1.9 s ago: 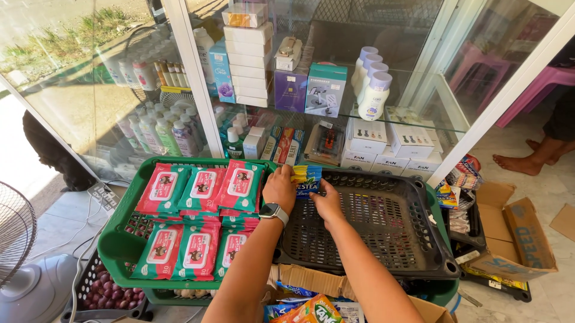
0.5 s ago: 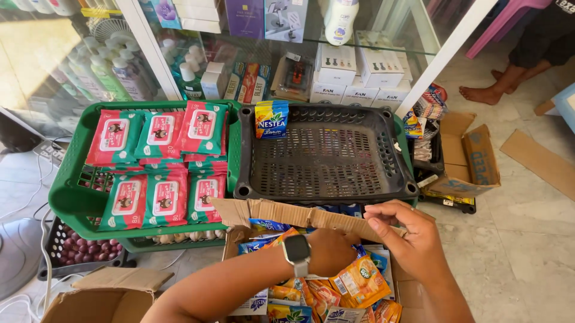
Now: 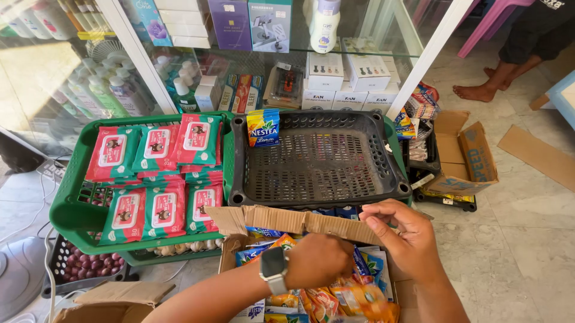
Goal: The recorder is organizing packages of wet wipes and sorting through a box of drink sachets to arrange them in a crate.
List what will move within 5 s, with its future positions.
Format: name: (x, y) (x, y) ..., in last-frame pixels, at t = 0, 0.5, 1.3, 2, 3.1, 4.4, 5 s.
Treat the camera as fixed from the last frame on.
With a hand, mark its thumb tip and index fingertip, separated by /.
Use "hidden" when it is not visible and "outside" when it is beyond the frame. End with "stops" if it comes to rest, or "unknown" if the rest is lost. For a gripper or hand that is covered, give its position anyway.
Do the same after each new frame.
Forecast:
blue and yellow Nestea sachet: (358, 260) (340, 200) (280, 134) (269, 137) (269, 134) (261, 134) (261, 134)
left hand: (336, 274)/(338, 274) (314, 209)/(318, 195) (267, 132)/(259, 131) (255, 139)/(249, 130) (249, 129)/(247, 124) (246, 260)/(256, 243) (251, 254)/(262, 251)
right hand: (371, 220)/(366, 209) (377, 217)/(361, 200) (295, 127)/(293, 121) (284, 131)/(283, 126) (277, 145)/(280, 132) (313, 246)/(303, 226) (311, 247)/(301, 229)

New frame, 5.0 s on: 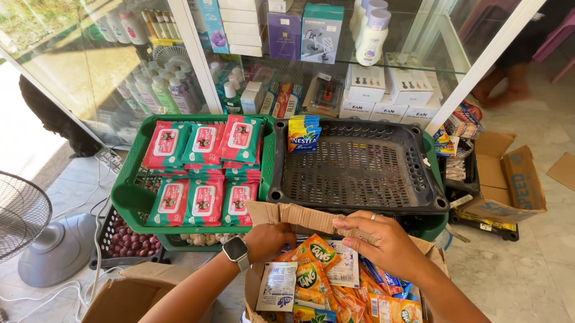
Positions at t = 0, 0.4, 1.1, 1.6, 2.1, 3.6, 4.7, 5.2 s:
blue and yellow Nestea sachet: hidden hidden (349, 266) (320, 179) (309, 150) (305, 140) (307, 135) (307, 135)
left hand: (282, 248)/(292, 246) (292, 252)/(300, 249) (339, 260)/(340, 250) (309, 181)/(309, 164) (298, 146)/(294, 139) (291, 141)/(286, 125) (348, 216)/(350, 207) (323, 277)/(325, 266)
right hand: (346, 242)/(337, 224) (358, 240)/(349, 220) (363, 270)/(357, 254) (346, 184)/(348, 182) (324, 152)/(324, 151) (313, 157)/(318, 137) (366, 222)/(363, 210) (362, 279)/(361, 271)

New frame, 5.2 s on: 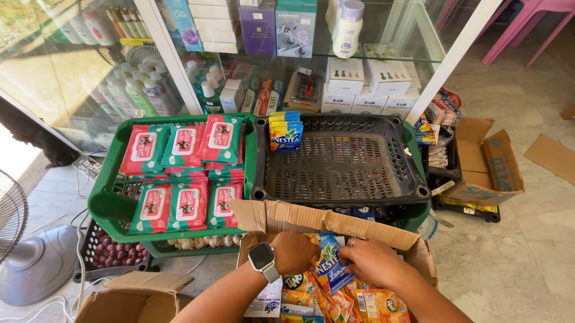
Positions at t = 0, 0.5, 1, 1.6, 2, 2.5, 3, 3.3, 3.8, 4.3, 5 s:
blue and yellow Nestea sachet: (331, 265) (329, 263) (333, 198) (292, 142) (288, 142) stops
left hand: (311, 272)/(313, 261) (310, 252)/(314, 245) (315, 196)/(316, 187) (281, 142)/(277, 134) (277, 142)/(273, 135) (275, 139)/(269, 132) (274, 138)/(267, 127) (275, 135)/(266, 124) (371, 235)/(372, 230) (350, 261)/(364, 247) (352, 224)/(355, 221)
right hand: (349, 270)/(348, 263) (351, 270)/(346, 258) (354, 197)/(358, 180) (307, 143)/(308, 139) (301, 145)/(303, 140) (300, 146)/(303, 135) (300, 145)/(304, 132) (307, 145)/(311, 130) (395, 195)/(393, 186) (367, 213)/(365, 204) (400, 201)/(379, 198)

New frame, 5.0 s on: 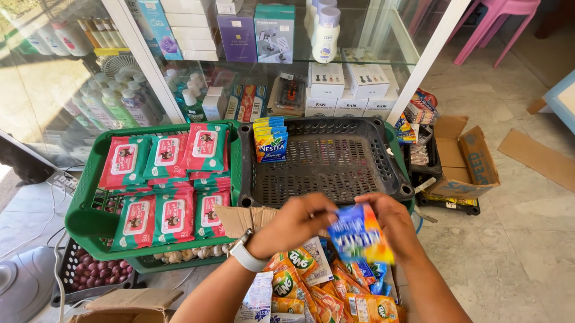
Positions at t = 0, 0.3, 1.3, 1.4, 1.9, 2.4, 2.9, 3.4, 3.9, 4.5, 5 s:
blue and yellow Nestea sachet: (359, 234) (342, 188) (277, 153) (277, 152) (273, 153) stops
blue and yellow Nestea sachet: hidden hidden hidden hidden hidden hidden hidden hidden hidden (359, 270) (324, 220)
left hand: (334, 226)/(338, 224) (311, 192)/(315, 191) (265, 153)/(262, 150) (264, 154)/(260, 151) (259, 154)/(253, 151) (259, 152)/(253, 148) (287, 159)/(284, 150) (362, 279)/(372, 270) (351, 271)/(355, 266) (339, 281)/(345, 278) (305, 205)/(307, 204)
right hand: (381, 202)/(361, 200) (354, 209)/(350, 200) (293, 152)/(294, 149) (290, 152)/(292, 150) (287, 153)/(290, 146) (285, 156)/(289, 141) (327, 145)/(327, 129) (343, 218)/(340, 210) (329, 226)/(324, 222) (335, 225)/(330, 219) (362, 207)/(331, 203)

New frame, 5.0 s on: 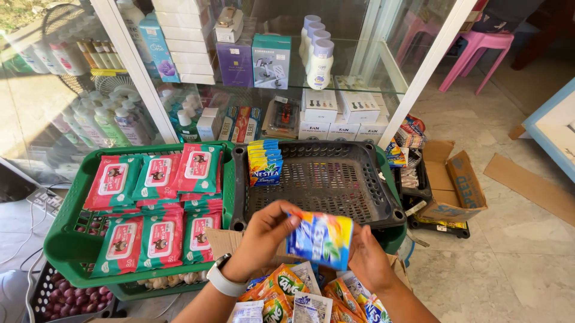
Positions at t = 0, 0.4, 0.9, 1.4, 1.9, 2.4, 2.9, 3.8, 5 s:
blue and yellow Nestea sachet: (321, 240) (324, 219) (314, 226) (292, 171) (271, 178) (269, 175) (269, 173) (270, 172) (266, 176)
left hand: (301, 224)/(304, 223) (306, 233)/(302, 222) (304, 226)/(301, 225) (277, 170)/(272, 160) (260, 171)/(254, 170) (256, 172)/(250, 169) (257, 171)/(250, 169) (256, 172)/(248, 166) (300, 280)/(300, 275)
right hand: (357, 227)/(328, 222) (344, 229)/(341, 222) (334, 237)/(334, 227) (309, 175)/(311, 171) (286, 175)/(285, 170) (284, 169)/(286, 164) (284, 170)/(286, 165) (285, 168)/(290, 162) (325, 289)/(325, 283)

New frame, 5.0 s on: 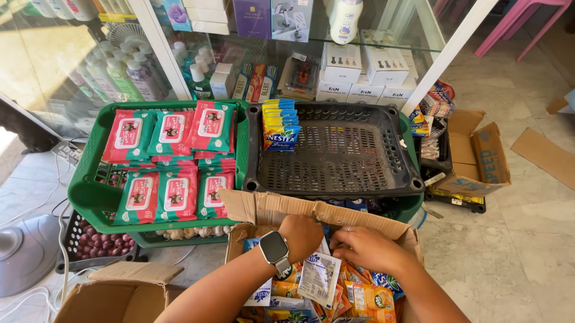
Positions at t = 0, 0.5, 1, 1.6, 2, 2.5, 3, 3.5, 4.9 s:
blue and yellow Nestea sachet: (323, 245) (329, 247) (338, 237) (339, 190) (303, 139) (289, 143) (289, 144) (290, 142) (284, 140)
left hand: (312, 243)/(311, 239) (319, 259)/(319, 255) (332, 231)/(341, 217) (311, 174)/(319, 162) (292, 137)/(288, 120) (278, 138)/(274, 132) (276, 136)/(272, 126) (274, 138)/(275, 122) (302, 267)/(304, 264)
right hand: (337, 254)/(337, 248) (339, 259)/(343, 250) (343, 247)/(339, 228) (358, 197)/(357, 192) (317, 143)/(320, 132) (300, 146)/(302, 146) (301, 143)/(303, 145) (301, 143)/(306, 139) (335, 239)/(333, 233)

